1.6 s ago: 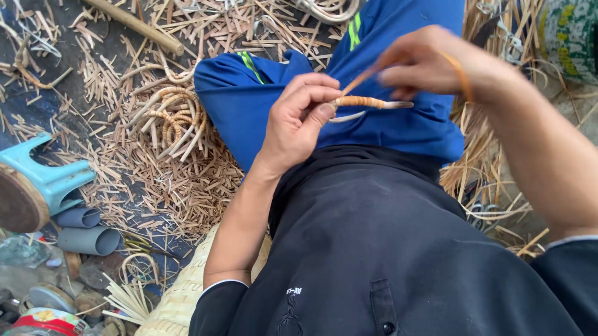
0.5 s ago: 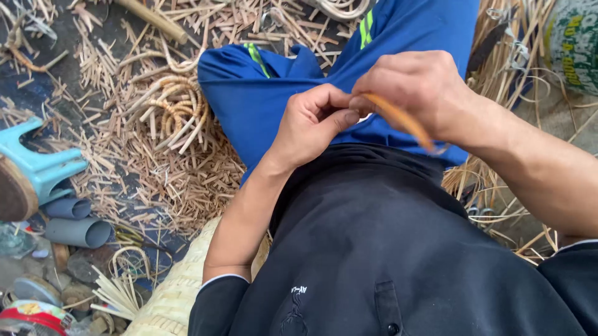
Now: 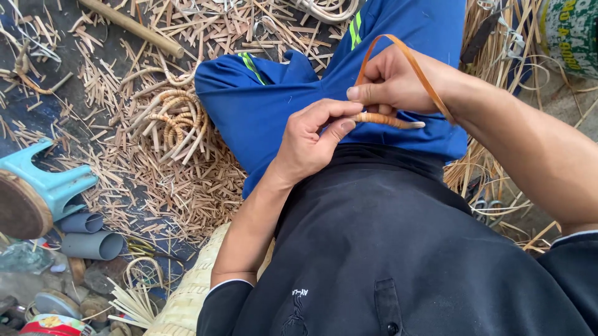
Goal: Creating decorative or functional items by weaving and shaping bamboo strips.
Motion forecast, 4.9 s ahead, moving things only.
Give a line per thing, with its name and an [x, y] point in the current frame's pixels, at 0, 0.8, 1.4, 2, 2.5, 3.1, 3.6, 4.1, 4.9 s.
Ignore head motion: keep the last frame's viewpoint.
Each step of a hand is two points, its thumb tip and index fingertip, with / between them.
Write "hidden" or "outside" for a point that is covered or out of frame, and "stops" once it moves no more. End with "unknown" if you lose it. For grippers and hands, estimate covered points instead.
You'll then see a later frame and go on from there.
U-shaped rattan handle: [359, 118] [353, 135] [361, 173] [283, 116] [339, 119] [343, 129] [315, 108] [291, 89] [332, 107]
thin orange binding strip: [404, 49] [387, 38] [390, 118] [398, 112] [395, 134] [357, 137] [331, 113] [308, 106] [331, 89]
left hand: [353, 121]/[356, 106] [349, 139]/[348, 117] [353, 183]/[355, 174] [293, 121]/[288, 112] [345, 125]/[338, 119] [345, 137]/[341, 127] [306, 114]/[312, 96] [277, 96]/[282, 87] [325, 111]/[331, 106]
right hand: [350, 94]/[359, 105] [361, 147]/[362, 129] [374, 192]/[375, 187] [507, 112]/[522, 108] [379, 145]/[386, 98] [366, 135]/[358, 138] [347, 107]/[334, 123] [317, 116]/[318, 111] [332, 83]/[333, 68]

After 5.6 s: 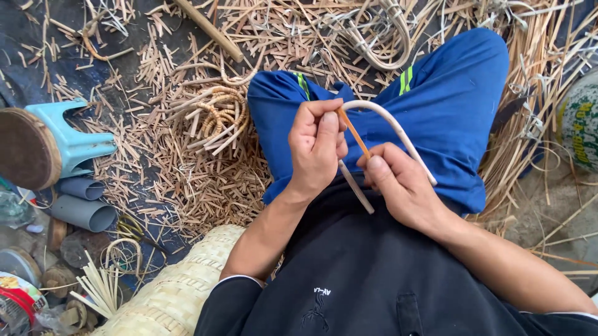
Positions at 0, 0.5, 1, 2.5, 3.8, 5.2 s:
U-shaped rattan handle: [344, 107] [375, 137] [361, 109] [351, 134] [345, 107] [357, 130]
thin orange binding strip: [361, 145] [378, 112] [365, 134] [354, 162] [349, 141] [365, 108]
left hand: [332, 114]/[338, 105] [362, 138]/[372, 132] [350, 114]/[358, 104] [341, 136]/[349, 131] [338, 108]/[341, 101] [347, 134]/[354, 126]
right hand: [373, 161]/[362, 166] [385, 97]/[387, 101] [378, 160]/[373, 145] [372, 205]/[365, 181] [363, 175]/[360, 155] [377, 85]/[378, 95]

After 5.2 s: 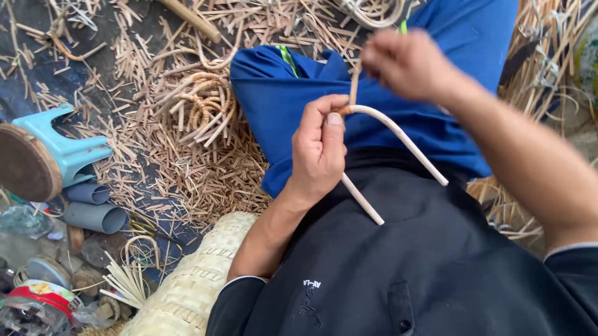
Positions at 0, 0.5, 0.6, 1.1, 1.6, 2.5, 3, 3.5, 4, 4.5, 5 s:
U-shaped rattan handle: [347, 110] [327, 107] [323, 98] [333, 123] [333, 115] [323, 110] [330, 130] [339, 111] [344, 98] [331, 93] [346, 115]
thin orange binding strip: [355, 82] [336, 143] [334, 134] [345, 115] [355, 146] [345, 136] [432, 59] [350, 115] [486, 29] [348, 123] [442, 30]
left hand: [336, 116]/[343, 106] [317, 113]/[322, 98] [315, 108]/[322, 96] [328, 127]/[329, 112] [327, 118]/[332, 104] [315, 116]/[319, 104] [334, 131]/[332, 124] [332, 113]/[337, 104] [341, 100]/[341, 87] [327, 99]/[331, 90] [347, 118]/[346, 108]
right hand: [365, 54]/[369, 65] [357, 186]/[346, 166] [353, 167]/[346, 151] [351, 110]/[348, 116] [371, 165]/[367, 175] [353, 155]/[344, 147] [348, 144]/[347, 127] [361, 116]/[358, 115] [359, 124]/[363, 106] [360, 139]/[355, 142] [375, 106]/[364, 92]

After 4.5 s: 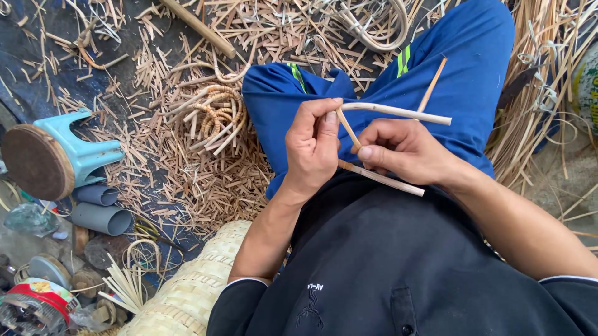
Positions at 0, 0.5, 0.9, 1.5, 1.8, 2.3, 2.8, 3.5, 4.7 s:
U-shaped rattan handle: [338, 108] [351, 130] [346, 115] [357, 132] [354, 121] [352, 111] [339, 116] [346, 116] [354, 116]
thin orange binding strip: [353, 137] [442, 57] [360, 132] [365, 111] [430, 41] [368, 141] [358, 145] [357, 131] [368, 131]
left hand: [334, 114]/[339, 106] [353, 132]/[352, 123] [343, 118]/[345, 108] [356, 134]/[361, 127] [355, 123]/[357, 118] [347, 115]/[347, 106] [335, 119]/[337, 110] [346, 117]/[348, 110] [351, 119]/[354, 110]
right hand: [364, 153]/[359, 156] [379, 122]/[370, 109] [366, 147]/[361, 142] [367, 105]/[369, 99] [388, 125]/[373, 113] [371, 135]/[358, 127] [365, 157]/[360, 159] [363, 140]/[357, 140] [377, 147]/[370, 136]

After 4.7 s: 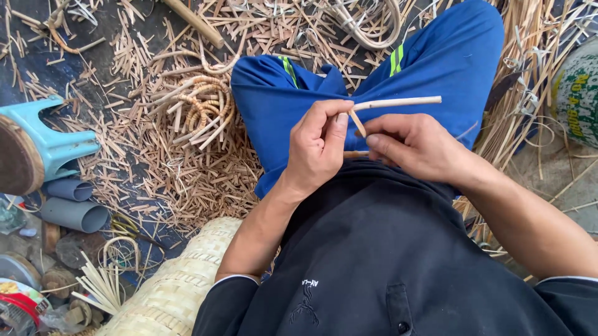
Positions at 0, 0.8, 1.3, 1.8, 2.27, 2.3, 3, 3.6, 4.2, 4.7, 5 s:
U-shaped rattan handle: [348, 110] [351, 134] [354, 106] [341, 101] [350, 126] [352, 126] [361, 116] [351, 126] [362, 149] [366, 153] [371, 153]
thin orange binding strip: [360, 127] [362, 115] [380, 126] [356, 128] [358, 123] [360, 122] [374, 133] [377, 133] [388, 105] [413, 133] [406, 147]
left hand: [344, 114]/[348, 104] [351, 129]/[356, 126] [353, 111]/[357, 98] [340, 110]/[342, 93] [347, 127]/[355, 115] [350, 129]/[358, 118] [362, 123]/[367, 111] [350, 126]/[360, 117] [360, 149]/[370, 142] [366, 154]/[376, 144] [368, 153]/[379, 144]
right hand: [368, 143]/[361, 132] [375, 111]/[368, 101] [402, 139]/[400, 131] [369, 147]/[363, 149] [377, 124]/[380, 131] [376, 120]/[377, 128] [385, 147]/[379, 134] [387, 143]/[382, 133] [397, 92]/[390, 79] [431, 99]/[425, 94] [427, 147]/[414, 139]

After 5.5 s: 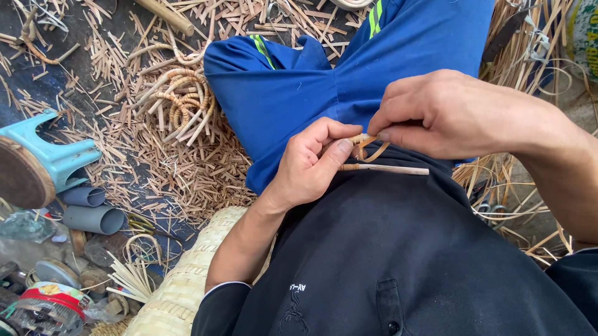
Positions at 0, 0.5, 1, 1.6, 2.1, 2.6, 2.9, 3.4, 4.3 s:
U-shaped rattan handle: [349, 141] [347, 138] [347, 135] [348, 135] [342, 141] [348, 135] [348, 137] [345, 139] [350, 154]
thin orange binding strip: [376, 153] [364, 148] [355, 133] [353, 137] [348, 142] [372, 143] [370, 148] [371, 138] [388, 145]
left hand: [348, 143]/[359, 132] [345, 136]/[358, 126] [344, 133]/[356, 123] [340, 131]/[353, 122] [340, 131]/[352, 123] [344, 136]/[355, 129] [346, 137]/[356, 128] [348, 138]/[352, 131] [370, 154]/[375, 143]
right hand: [385, 138]/[373, 130] [385, 146]/[368, 128] [384, 144]/[364, 127] [380, 144]/[366, 125] [359, 152]/[355, 124] [364, 122]/[365, 111] [360, 116]/[366, 101] [377, 130]/[360, 129] [392, 126]/[399, 140]

